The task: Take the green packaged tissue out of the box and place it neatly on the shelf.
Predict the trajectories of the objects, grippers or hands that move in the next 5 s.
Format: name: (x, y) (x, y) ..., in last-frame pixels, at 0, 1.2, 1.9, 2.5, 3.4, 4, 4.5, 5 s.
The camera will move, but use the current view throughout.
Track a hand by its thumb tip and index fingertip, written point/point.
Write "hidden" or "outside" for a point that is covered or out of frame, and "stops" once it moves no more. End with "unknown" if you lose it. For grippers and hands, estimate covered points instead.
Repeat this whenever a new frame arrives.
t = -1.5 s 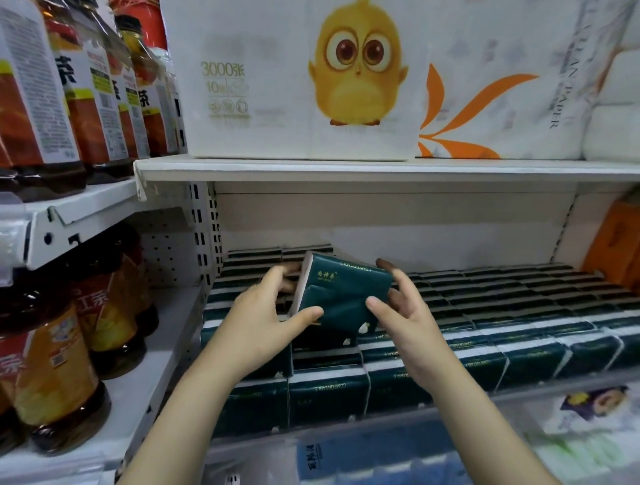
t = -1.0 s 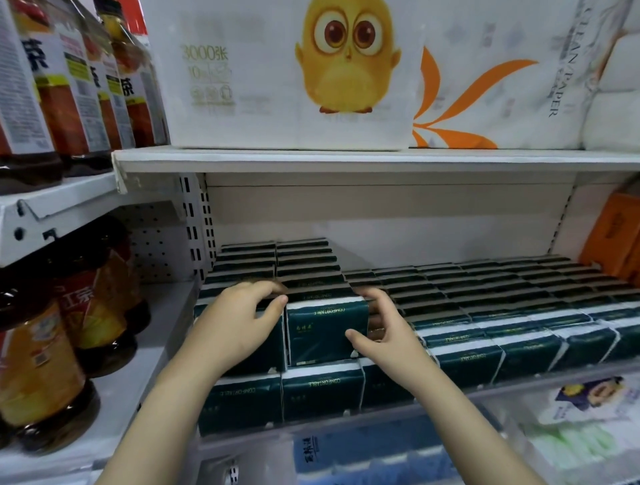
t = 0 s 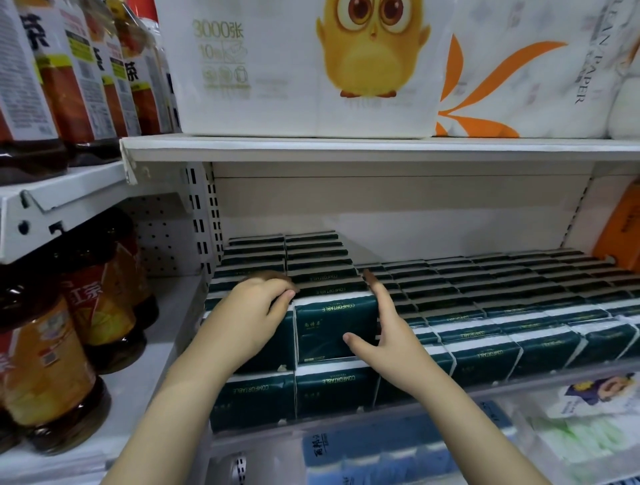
left hand: (288, 288)/(297, 284) (307, 287)/(309, 281) (556, 372)/(548, 323) outside outside outside outside outside
right hand: (346, 332)/(365, 271) (371, 306)/(395, 265) (630, 387)/(613, 347) outside outside outside outside outside

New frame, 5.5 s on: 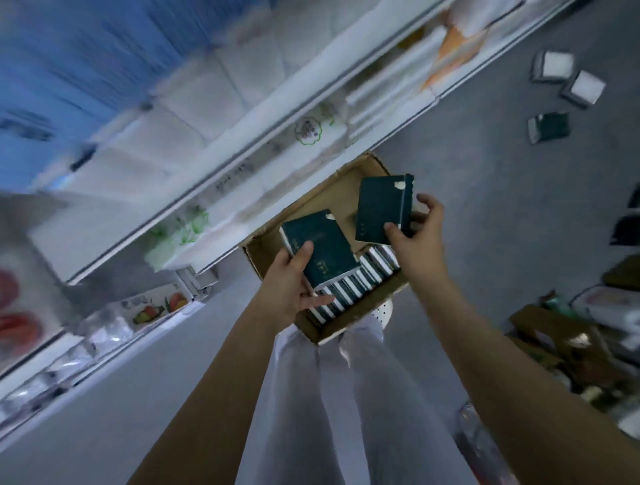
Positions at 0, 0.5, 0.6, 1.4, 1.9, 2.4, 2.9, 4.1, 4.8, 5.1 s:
green tissue pack: (319, 249) (305, 158) hidden hidden hidden hidden hidden hidden hidden hidden
left hand: (312, 246)/(311, 245) (271, 188)/(246, 131) unknown

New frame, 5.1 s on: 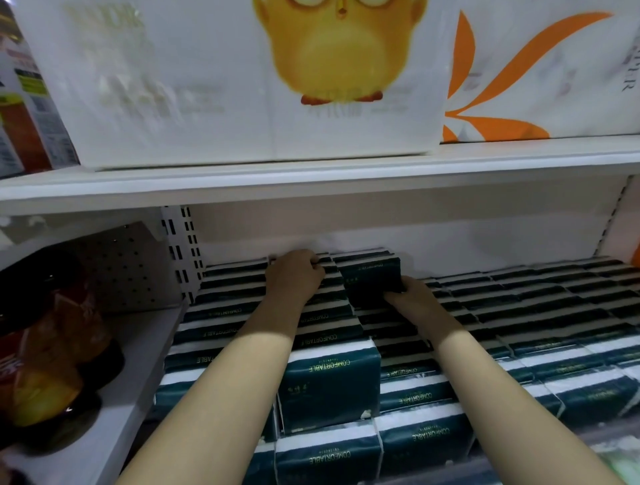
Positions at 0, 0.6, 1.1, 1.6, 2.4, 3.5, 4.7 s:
left hand: (319, 262)/(317, 254) (317, 262)/(315, 260) (355, 249)/(344, 237) (585, 376)/(559, 340) outside outside outside
right hand: (381, 293)/(380, 279) (377, 295)/(396, 258) (441, 274)/(437, 262) outside outside outside outside

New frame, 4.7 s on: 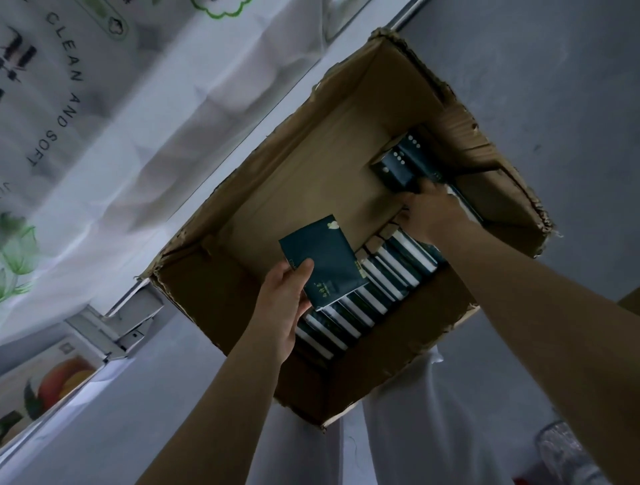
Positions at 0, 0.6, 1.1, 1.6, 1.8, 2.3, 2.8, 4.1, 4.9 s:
green tissue pack: (322, 262) (313, 277) hidden hidden hidden hidden hidden hidden hidden
green tissue pack: (396, 172) (410, 178) hidden hidden hidden hidden hidden hidden hidden
left hand: (311, 263)/(310, 255) (292, 287)/(294, 273) unknown
right hand: (400, 211)/(396, 192) (436, 207)/(456, 174) unknown

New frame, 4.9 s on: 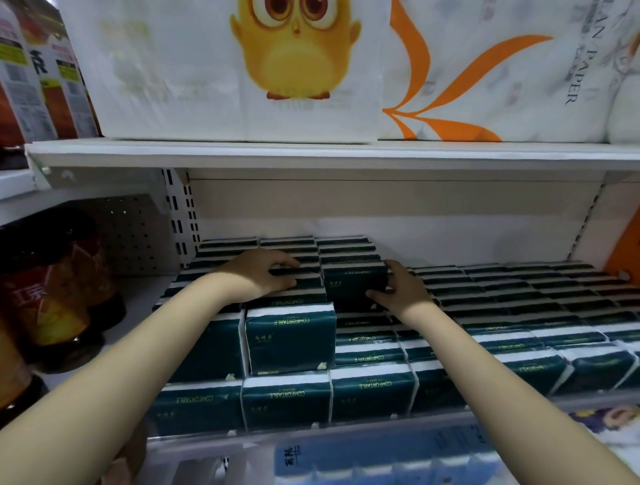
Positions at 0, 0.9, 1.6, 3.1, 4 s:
left hand: (298, 279)/(302, 262) (542, 348)/(532, 309) outside outside outside
right hand: (365, 292)/(379, 261) outside/(627, 320) outside outside outside

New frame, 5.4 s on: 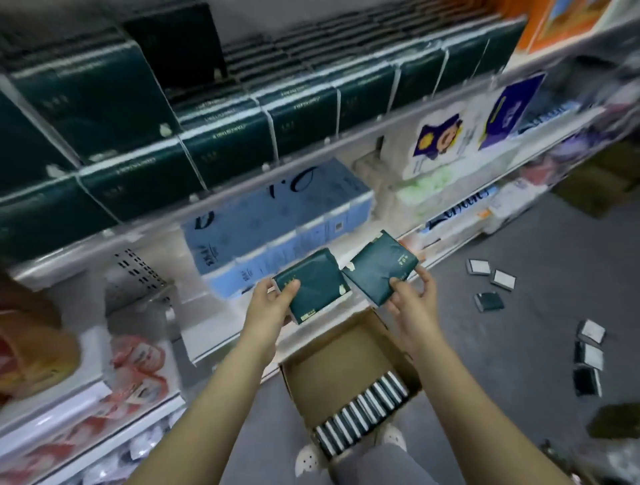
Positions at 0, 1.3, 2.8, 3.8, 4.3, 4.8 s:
green tissue pack: (312, 285) outside outside (189, 53) (192, 56) (177, 34)
green tissue pack: (381, 267) outside outside outside outside hidden
left hand: (297, 278)/(285, 278) outside outside (116, 77)/(99, 26) (119, 80)/(94, 18) (145, 2)/outside
right hand: (391, 282)/(410, 265) outside outside (205, 67)/(227, 25) (203, 73)/(222, 57) outside

